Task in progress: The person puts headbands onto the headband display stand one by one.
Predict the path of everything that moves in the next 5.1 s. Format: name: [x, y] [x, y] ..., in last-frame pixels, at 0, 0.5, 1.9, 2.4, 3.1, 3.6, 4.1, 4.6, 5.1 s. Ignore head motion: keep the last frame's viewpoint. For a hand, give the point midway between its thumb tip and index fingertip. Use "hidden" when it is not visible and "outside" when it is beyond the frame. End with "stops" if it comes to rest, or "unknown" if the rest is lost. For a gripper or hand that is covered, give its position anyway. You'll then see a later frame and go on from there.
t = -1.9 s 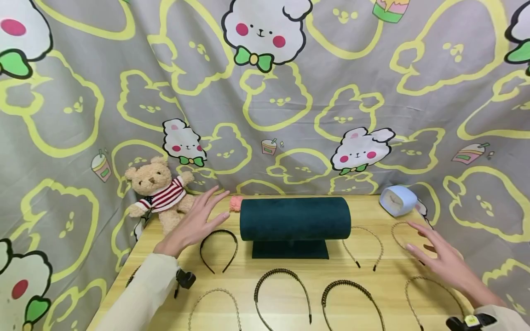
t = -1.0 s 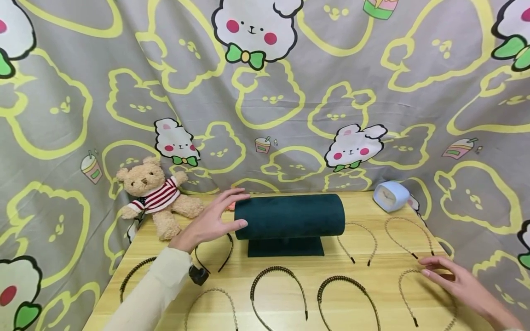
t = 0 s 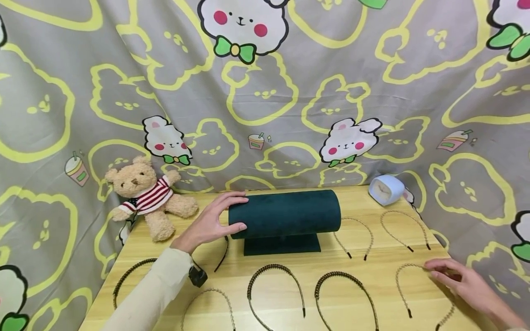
thin pearl beaded headband: [416, 266] [417, 268] [428, 269] [431, 263] [421, 243] [403, 223] [378, 206] [359, 201] [345, 204]
right hand: [431, 272] [430, 278] [430, 273] [432, 264] [421, 240] [405, 219] [381, 205] [362, 199] [345, 199]

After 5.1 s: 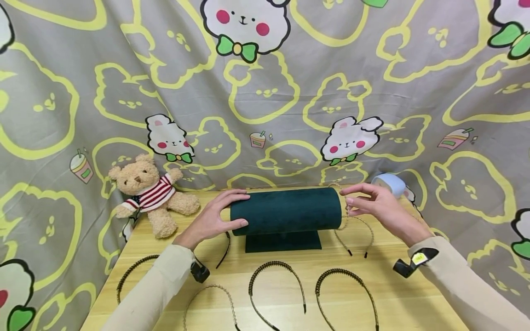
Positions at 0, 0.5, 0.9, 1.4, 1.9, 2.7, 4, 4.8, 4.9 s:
thin pearl beaded headband: [345, 201] [339, 204] [340, 204] [338, 206] [329, 208] [314, 210] [288, 212] stops
right hand: [346, 197] [339, 198] [342, 201] [338, 208] [330, 210] [314, 212] [287, 215] stops

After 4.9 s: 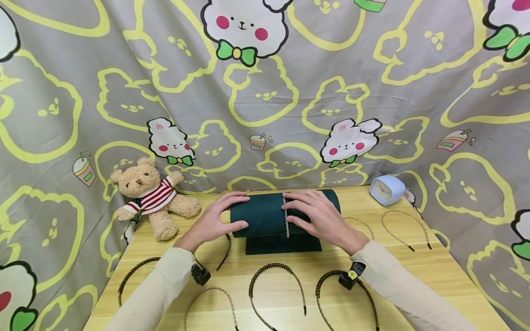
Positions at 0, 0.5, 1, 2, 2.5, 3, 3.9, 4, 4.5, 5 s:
brown braided toothed headband: [336, 273] [336, 273] [336, 273] [336, 273] [336, 273] [341, 272] [340, 271] [341, 271] [345, 270] [349, 270]
right hand: [285, 216] [285, 213] [300, 210] [361, 226] [348, 260] [346, 276] [343, 278] [345, 276] [352, 276] [356, 274]

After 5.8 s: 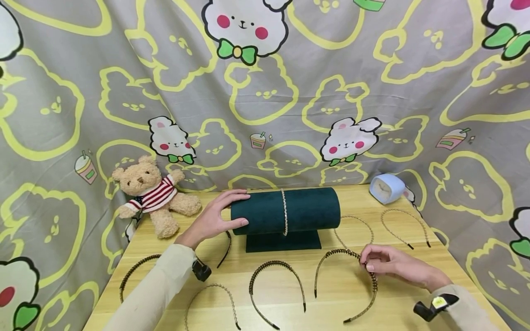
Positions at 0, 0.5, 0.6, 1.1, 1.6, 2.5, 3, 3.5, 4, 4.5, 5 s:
brown braided toothed headband: [357, 257] [370, 246] [372, 241] [371, 223] [358, 205] [337, 202] [333, 205] [331, 205] [324, 205] [314, 208] [304, 209]
right hand: [368, 268] [376, 253] [378, 248] [376, 224] [364, 210] [341, 201] [337, 207] [335, 208] [328, 208] [316, 209] [307, 213]

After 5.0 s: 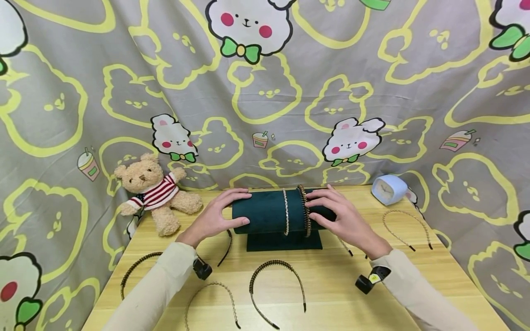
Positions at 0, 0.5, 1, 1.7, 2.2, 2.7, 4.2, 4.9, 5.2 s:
dark brown braided toothed headband: [275, 262] [275, 262] [275, 262] [275, 262] [275, 262] [276, 262] [283, 269] [301, 262] [316, 261]
right hand: [309, 213] [300, 215] [298, 215] [303, 243] [294, 268] [286, 274] [283, 272] [305, 268] [322, 270]

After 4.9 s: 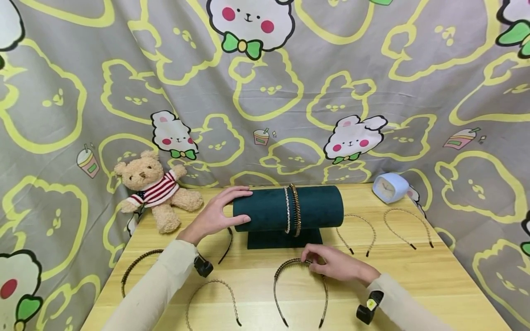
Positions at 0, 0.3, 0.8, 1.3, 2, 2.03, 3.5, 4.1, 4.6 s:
dark brown braided toothed headband: [302, 260] [318, 259] [349, 253] [372, 240] [376, 220] [376, 218] [340, 204] [338, 204] [332, 204]
right hand: [306, 267] [323, 269] [354, 260] [376, 249] [380, 227] [379, 225] [339, 210] [342, 214] [336, 215]

